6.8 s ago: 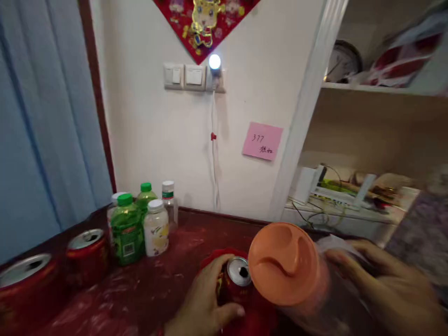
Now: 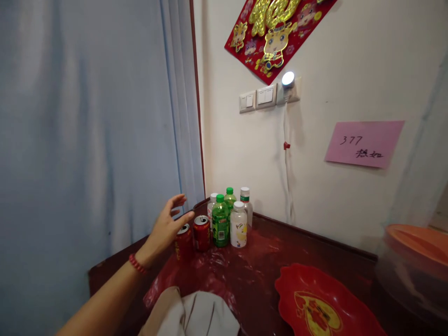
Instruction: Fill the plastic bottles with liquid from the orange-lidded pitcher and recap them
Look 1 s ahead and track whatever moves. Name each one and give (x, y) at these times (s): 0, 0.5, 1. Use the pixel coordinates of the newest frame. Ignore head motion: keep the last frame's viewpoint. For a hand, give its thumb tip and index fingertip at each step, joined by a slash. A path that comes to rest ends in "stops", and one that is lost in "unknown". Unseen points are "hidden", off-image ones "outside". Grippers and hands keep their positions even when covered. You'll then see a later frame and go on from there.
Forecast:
left hand: (193, 211)/(185, 197) (193, 241)/(185, 225) unknown

